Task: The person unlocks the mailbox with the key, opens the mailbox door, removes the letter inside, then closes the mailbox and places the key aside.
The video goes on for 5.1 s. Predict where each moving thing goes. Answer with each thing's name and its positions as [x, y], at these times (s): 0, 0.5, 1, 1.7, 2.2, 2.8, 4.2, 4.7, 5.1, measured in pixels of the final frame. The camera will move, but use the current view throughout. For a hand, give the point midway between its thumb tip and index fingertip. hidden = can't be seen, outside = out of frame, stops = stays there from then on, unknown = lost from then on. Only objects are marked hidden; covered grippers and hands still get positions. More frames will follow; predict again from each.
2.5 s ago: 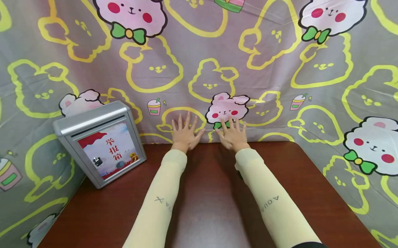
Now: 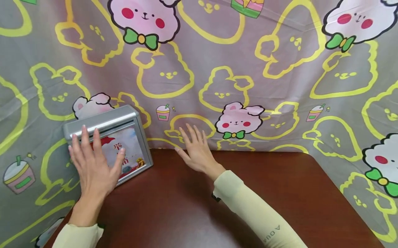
silver mailbox with printed door: [113, 145] [113, 145] [113, 145] [108, 150] [108, 150] [108, 150] [134, 140] [154, 135] [171, 133]
left hand: [110, 140] [88, 147] [80, 150] [80, 148] [78, 149] [77, 150] [104, 136] [126, 130] [145, 127]
right hand: [178, 138] [169, 135] [159, 136] [144, 135] [139, 136] [138, 139] [166, 132] [183, 130] [198, 127]

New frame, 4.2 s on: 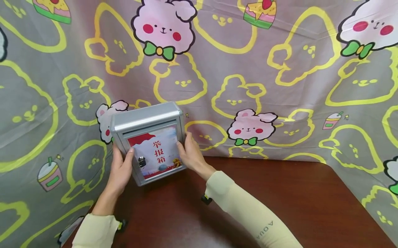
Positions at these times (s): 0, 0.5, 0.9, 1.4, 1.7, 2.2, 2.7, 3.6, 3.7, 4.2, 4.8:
silver mailbox with printed door: [151, 144] [169, 139] [185, 138] [200, 136] [209, 137] [223, 140] [232, 144] [237, 148] stops
left hand: [124, 140] [144, 134] [161, 132] [176, 130] [184, 130] [198, 132] [207, 134] [212, 139] [212, 139] [212, 140] [212, 137]
right hand: [180, 137] [196, 135] [211, 132] [225, 135] [233, 136] [247, 140] [258, 143] [261, 150] stops

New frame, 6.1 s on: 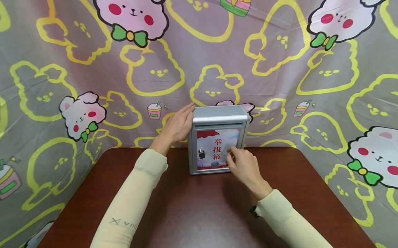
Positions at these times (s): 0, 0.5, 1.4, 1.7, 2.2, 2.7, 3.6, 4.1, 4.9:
right hand: [227, 153] [207, 153] [201, 159] stops

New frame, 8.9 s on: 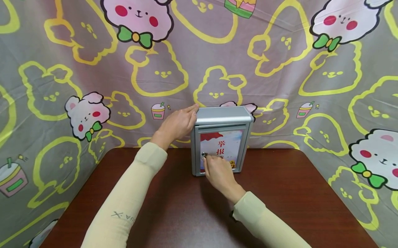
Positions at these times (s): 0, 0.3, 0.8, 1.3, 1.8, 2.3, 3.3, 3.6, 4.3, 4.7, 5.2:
small black-headed keys: [205, 156] [205, 157] [206, 158] [207, 161] [210, 164] [213, 168] [218, 173] [221, 175] [230, 179] [234, 180] [241, 183]
right hand: [206, 164] [206, 165] [208, 168] [209, 170] [212, 175] [217, 178] [223, 183] [224, 184] [233, 187] [238, 188] [244, 189]

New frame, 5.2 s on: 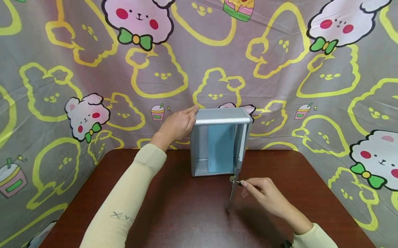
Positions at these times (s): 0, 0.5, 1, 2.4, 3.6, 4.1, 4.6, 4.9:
left hand: [196, 111] [196, 111] [196, 110] [196, 110] [196, 109] [197, 109] [194, 118] [195, 129]
right hand: [243, 190] [246, 189] [251, 186] [262, 182] [266, 181] stops

